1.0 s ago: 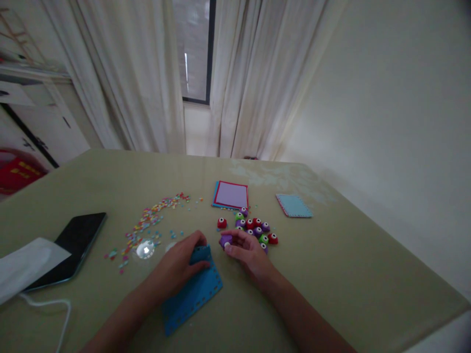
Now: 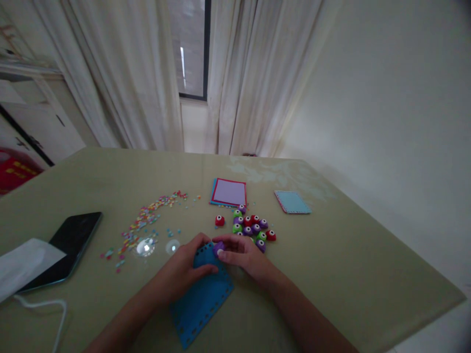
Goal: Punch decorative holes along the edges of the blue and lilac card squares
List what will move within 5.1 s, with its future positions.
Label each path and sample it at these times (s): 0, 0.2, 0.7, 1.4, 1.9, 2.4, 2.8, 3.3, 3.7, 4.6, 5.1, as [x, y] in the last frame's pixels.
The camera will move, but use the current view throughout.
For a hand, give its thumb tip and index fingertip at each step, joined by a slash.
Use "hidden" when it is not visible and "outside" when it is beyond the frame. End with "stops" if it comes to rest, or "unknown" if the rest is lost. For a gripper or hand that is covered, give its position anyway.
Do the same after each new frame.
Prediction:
blue card square with punched edges: [201, 293] [203, 294] [203, 292] [195, 285] [194, 283] [193, 282] [196, 282] [196, 282] [196, 282] [197, 268] [201, 288]
purple craft punch: [219, 250] [219, 252] [216, 255] [213, 251] [214, 250] [214, 251] [234, 266] stops
left hand: [216, 266]/[213, 250] [217, 264]/[214, 247] [212, 259]/[217, 248] [207, 266]/[207, 248] [207, 268]/[209, 250] [208, 266]/[209, 248] [226, 218]/[228, 216] [237, 227]/[244, 223] [240, 232]/[245, 226] [196, 267]/[200, 251] [210, 276]/[210, 255]
right hand: [217, 256]/[212, 240] [217, 257]/[214, 242] [212, 256]/[212, 245] [216, 254]/[212, 247] [217, 254]/[214, 246] [216, 256]/[214, 246] [245, 221]/[239, 234] [264, 214]/[256, 229] [256, 217]/[250, 234] [221, 247]/[220, 246] [240, 232]/[240, 233]

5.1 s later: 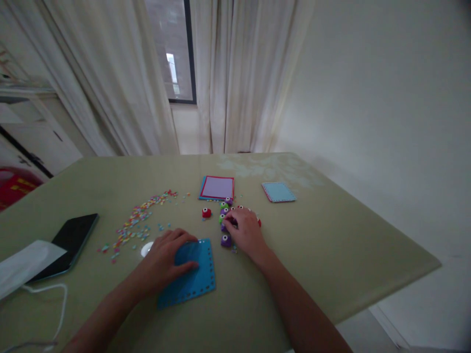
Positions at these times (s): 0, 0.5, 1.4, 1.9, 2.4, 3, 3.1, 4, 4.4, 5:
purple craft punch: [227, 225] [214, 234] [211, 234] stops
right hand: [225, 221]/[226, 222] [214, 237]/[213, 231] [212, 238]/[211, 231] [211, 238]/[211, 231] [211, 239]/[210, 232] [209, 239]/[207, 232] [209, 240]/[207, 232] [209, 241]/[207, 234] [211, 239]/[209, 232] [211, 237]/[208, 230]

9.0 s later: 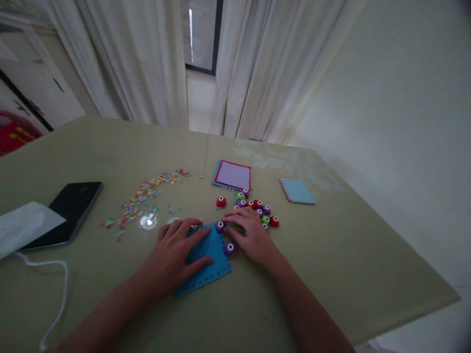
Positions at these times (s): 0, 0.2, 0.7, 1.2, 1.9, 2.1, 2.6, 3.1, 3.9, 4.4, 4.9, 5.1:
blue card square with punched edges: [203, 259] [203, 259] [203, 262] [203, 262] [203, 262] [203, 262] [203, 262] [200, 268] [195, 255] [298, 186] [299, 190] [298, 193]
purple craft punch: [230, 249] [230, 249] [230, 249] [230, 249] [230, 249] [230, 249] [230, 249] [232, 222] [238, 229] [243, 234] stops
purple craft punch: [221, 227] [220, 227] [236, 235] stops
left hand: [208, 255]/[211, 230] [208, 255]/[212, 230] [203, 226]/[207, 214] [241, 203]/[250, 197] [244, 207]/[250, 195] [244, 206]/[249, 195] [237, 186]/[241, 178] [192, 274]/[194, 247] [196, 265]/[168, 219] [200, 262]/[196, 240] [216, 276]/[217, 274] [221, 277]/[224, 251]
right hand: [224, 228]/[221, 222] [223, 229]/[220, 222] [239, 211]/[237, 214] [267, 199]/[256, 208] [282, 200]/[270, 212] [280, 201]/[268, 213] [239, 218]/[240, 217] [230, 223]/[226, 219] [207, 261]/[217, 243] [317, 194]/[302, 194] [317, 181]/[321, 180] [310, 183]/[311, 182]

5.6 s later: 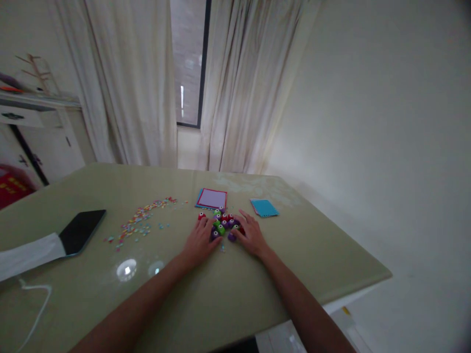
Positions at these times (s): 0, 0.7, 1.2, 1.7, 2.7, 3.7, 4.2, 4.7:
left hand: [218, 236]/[217, 221] [233, 242]/[244, 228] [234, 277]/[248, 257] [168, 225]/[174, 212] [171, 215]/[169, 200] [177, 213]/[177, 201] [177, 214]/[178, 201] [150, 200]/[151, 192]
right hand: [233, 227]/[233, 216] [234, 222]/[231, 212] [240, 217]/[239, 209] [237, 219]/[238, 211] [244, 203]/[244, 201] [239, 204]/[245, 211] [240, 204]/[245, 211] [246, 202]/[250, 212]

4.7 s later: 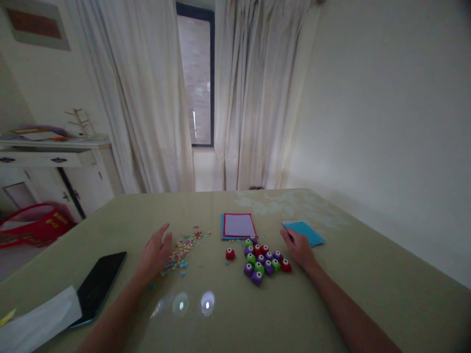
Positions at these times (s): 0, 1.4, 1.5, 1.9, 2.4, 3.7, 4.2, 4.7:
red craft punch: [230, 254] [230, 254] [230, 254] [230, 254] [230, 254] [237, 262] [242, 261] [241, 261]
left hand: [171, 235]/[172, 223] [181, 238]/[175, 255] [183, 239]/[177, 260] [196, 239]/[195, 258] [225, 266]/[231, 268] [227, 279]/[241, 260] [231, 277]/[240, 256] [233, 259]/[245, 246]
right hand: [281, 231]/[287, 243] [275, 237]/[284, 249] stops

